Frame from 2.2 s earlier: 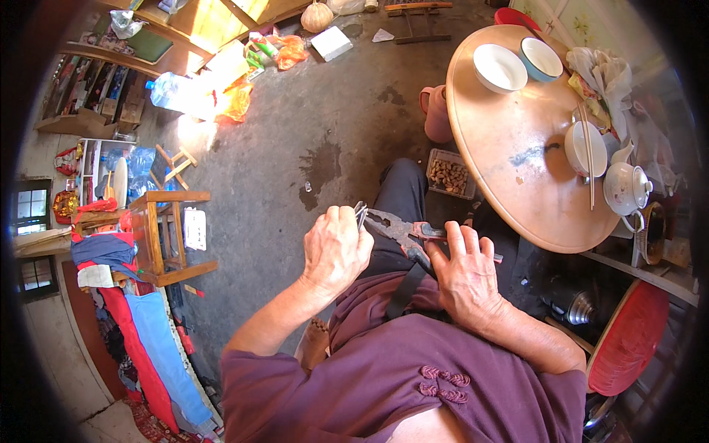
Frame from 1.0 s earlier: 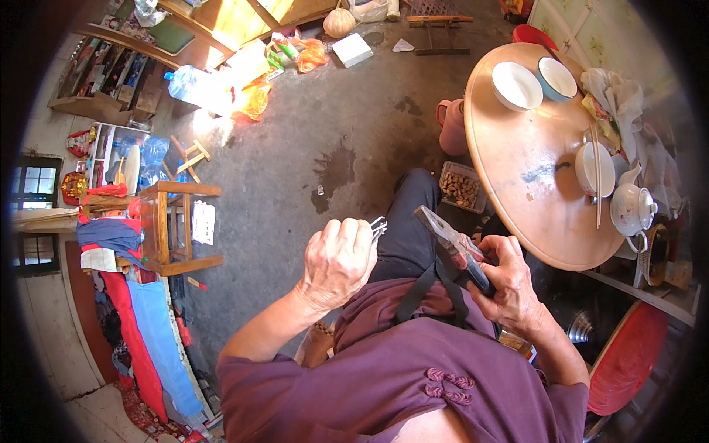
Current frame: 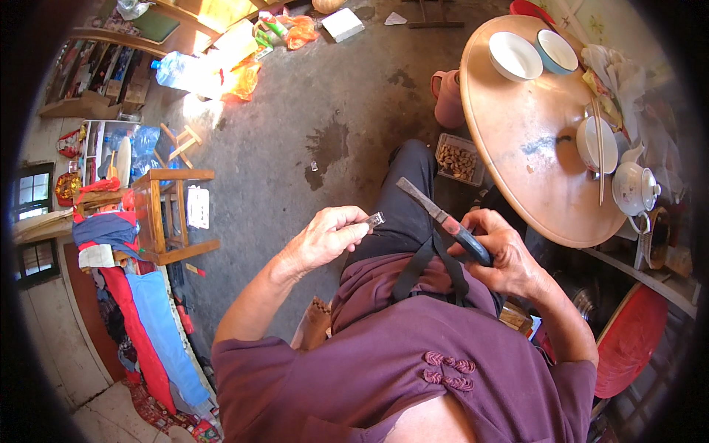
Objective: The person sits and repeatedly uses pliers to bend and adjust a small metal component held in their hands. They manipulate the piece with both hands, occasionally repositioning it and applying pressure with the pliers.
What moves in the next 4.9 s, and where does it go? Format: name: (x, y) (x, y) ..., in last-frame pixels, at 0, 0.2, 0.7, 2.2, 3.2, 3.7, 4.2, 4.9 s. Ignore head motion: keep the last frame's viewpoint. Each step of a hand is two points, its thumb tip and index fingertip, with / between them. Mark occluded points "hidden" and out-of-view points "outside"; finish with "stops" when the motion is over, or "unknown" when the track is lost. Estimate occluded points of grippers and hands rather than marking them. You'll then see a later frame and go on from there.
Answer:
pliers with red and black handles: (448, 223) (447, 229) (451, 234) (440, 260) (438, 270) (436, 277) (436, 272) (445, 257)
metal nail clipper body: (372, 221) (371, 221) (376, 213) (368, 242) (365, 249) (374, 252) (376, 250) (369, 236)
left hand: (367, 228)/(370, 232) (367, 227)/(368, 233) (369, 219)/(372, 226) (359, 248)/(354, 241) (361, 260)/(358, 251) (365, 256)/(358, 254) (368, 252)/(360, 254) (369, 227)/(359, 243)
right hand: (476, 269)/(458, 252) (472, 284)/(447, 268) (476, 293)/(442, 270) (481, 296)/(452, 281) (472, 299)/(455, 270) (462, 307)/(431, 262) (467, 303)/(431, 263) (474, 295)/(443, 260)

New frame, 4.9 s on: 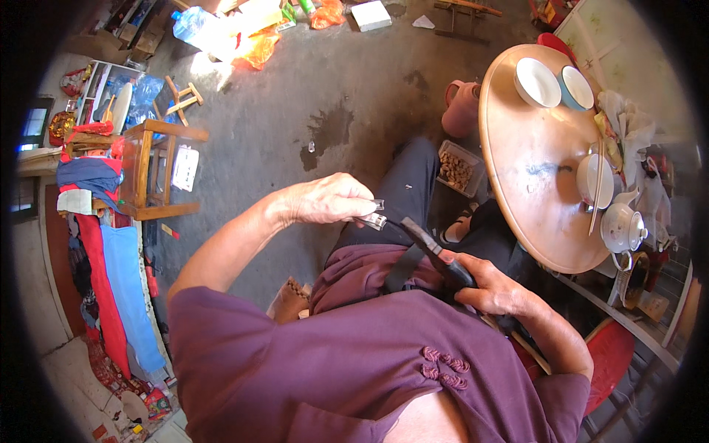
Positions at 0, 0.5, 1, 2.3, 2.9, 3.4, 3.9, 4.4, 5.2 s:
pliers with red and black handles: (440, 255) (545, 216) (551, 201) hidden hidden (550, 203) stops
metal nail clipper body: (372, 219) (363, 200) (393, 205) (302, 187) (321, 184) (343, 147) (344, 150) (368, 154) (371, 171)
small metal pin: hidden hidden hidden hidden hidden (413, 141) (365, 146) (396, 155) (388, 172)
left hand: (375, 210)/(359, 225) (364, 195)/(362, 212) (387, 199)/(388, 216) (303, 190)/(302, 181) (319, 185)/(319, 180) (339, 148)/(338, 151) (335, 152)/(344, 163) (366, 161)/(370, 175) (377, 175)/(377, 183)
right hand: (464, 296)/(439, 257) (536, 244)/(548, 220) (538, 211)/(558, 202) (463, 188)/(461, 194) (453, 180)/(456, 187) (412, 140)/(412, 137) (373, 144)/(362, 143) (409, 151)/(395, 146) (397, 170)/(388, 164)

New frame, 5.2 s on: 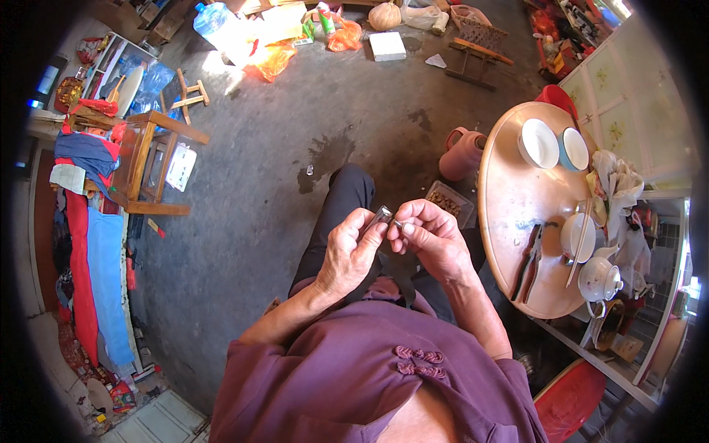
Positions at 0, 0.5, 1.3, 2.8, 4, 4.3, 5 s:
metal nail clipper body: (379, 218) (377, 222) (380, 222) (346, 248) (353, 239) (362, 245) (362, 246)
small metal pin: (397, 224) (396, 232) (403, 223) (368, 242) (370, 242) (377, 242) (377, 243)
left hand: (385, 224)/(382, 229) (382, 229)/(373, 230) (382, 229)/(377, 235) (334, 252)/(351, 256) (337, 243)/(370, 238) (353, 251)/(361, 251) (359, 255)/(372, 245)
right hand: (405, 223)/(398, 216) (402, 231)/(395, 213) (411, 221)/(408, 219) (377, 247)/(369, 234) (376, 243)/(372, 230) (381, 245)/(378, 233) (384, 243)/(385, 237)

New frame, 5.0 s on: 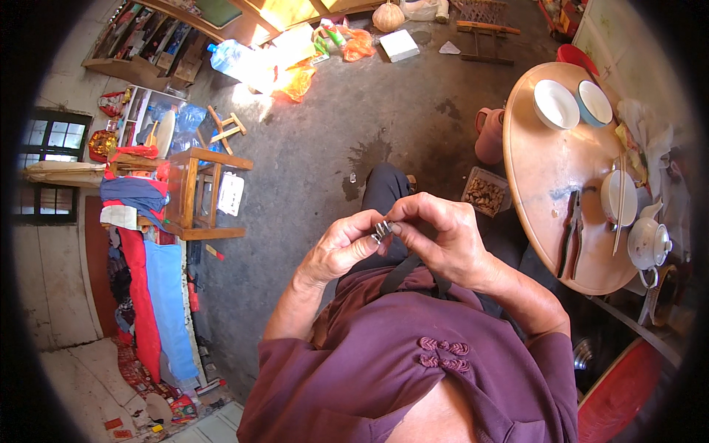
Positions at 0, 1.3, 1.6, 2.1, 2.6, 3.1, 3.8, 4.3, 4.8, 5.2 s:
metal nail clipper body: (379, 231) (377, 225) (379, 229) (386, 231) (384, 231) (390, 228) (393, 226) (394, 230) (396, 236) (395, 246)
left hand: (378, 241)/(393, 231) (380, 230)/(383, 228) (387, 236)/(383, 225) (390, 235)/(383, 218) (395, 237)/(385, 219) (394, 234)/(399, 232) (394, 230)/(401, 240) (394, 236)/(398, 245) (397, 238)/(399, 222) (394, 247)/(398, 236)
right hand: (396, 226)/(394, 219) (393, 234)/(394, 197) (394, 241)/(395, 203) (399, 240)/(399, 210) (405, 227)/(403, 207) (410, 227)/(407, 209) (406, 224)/(403, 209) (407, 228)/(402, 214) (407, 241)/(407, 221) (406, 249)/(405, 231)

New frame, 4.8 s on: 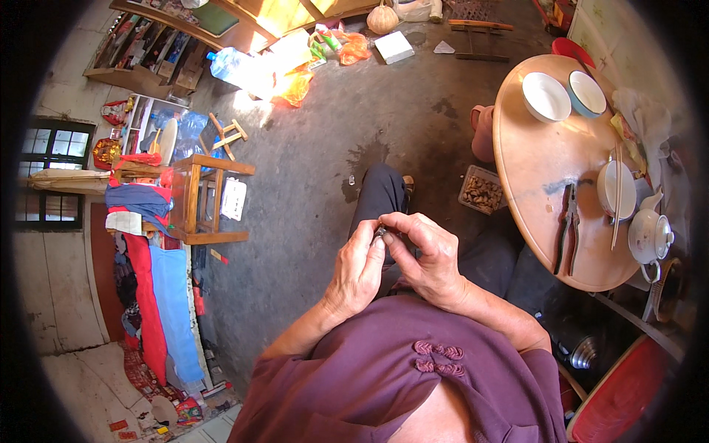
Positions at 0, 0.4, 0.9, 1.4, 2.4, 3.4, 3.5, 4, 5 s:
metal nail clipper body: (379, 234) (377, 243) (382, 232) (368, 227) (359, 207) (380, 158) (381, 159) (381, 153) (370, 126)
flat metal nail clipper lever: hidden hidden (431, 193) (431, 193) (431, 193) (439, 209) (438, 209) (438, 206) (382, 121)
left hand: (380, 236)/(383, 220) (376, 244)/(381, 234) (383, 236)/(386, 238) (369, 229)/(371, 221) (360, 208)/(361, 205) (376, 160)/(377, 158) (379, 161)/(380, 159) (381, 153)/(382, 153) (368, 128)/(367, 124)
right hand: (390, 238)/(387, 218) (388, 246)/(385, 228) (391, 232)/(387, 219) (381, 227)/(380, 215) (368, 206)/(370, 204) (441, 214)/(441, 214) (442, 214)/(442, 215) (441, 212)/(442, 211) (389, 126)/(389, 122)

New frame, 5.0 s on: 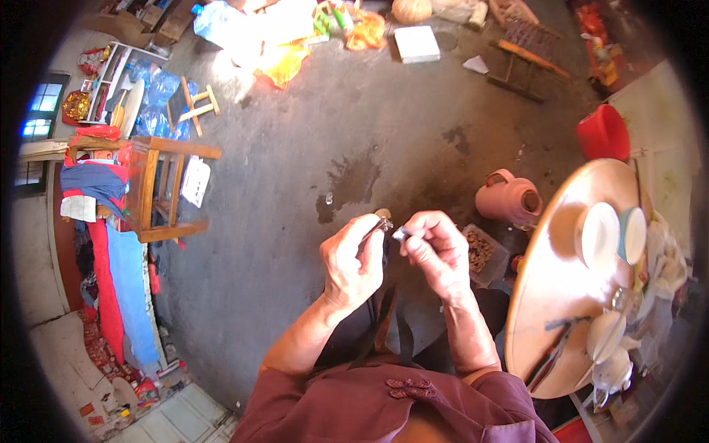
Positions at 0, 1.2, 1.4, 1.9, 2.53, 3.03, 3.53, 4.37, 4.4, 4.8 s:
metal nail clipper body: (380, 227) (401, 376) (407, 377) (421, 378) (421, 365) (416, 371) (439, 371) (446, 379) stops
flat metal nail clipper lever: (402, 235) (422, 394) (431, 387) (440, 398) (433, 380) (425, 381) (446, 378) (453, 387) stops
left hand: (377, 230)/(376, 222) (392, 377)/(399, 371) (398, 379)/(403, 374) (413, 381)/(416, 373) (413, 370)/(416, 357) (415, 372)/(415, 369) (439, 373)/(438, 369) (447, 385)/(445, 377) stops
right hand: (409, 238)/(409, 227) (436, 390)/(440, 388) (445, 386)/(448, 384) (456, 393)/(458, 395) (442, 382)/(439, 368) (427, 380)/(425, 371) (445, 377)/(444, 368) (451, 386)/(450, 381) stops

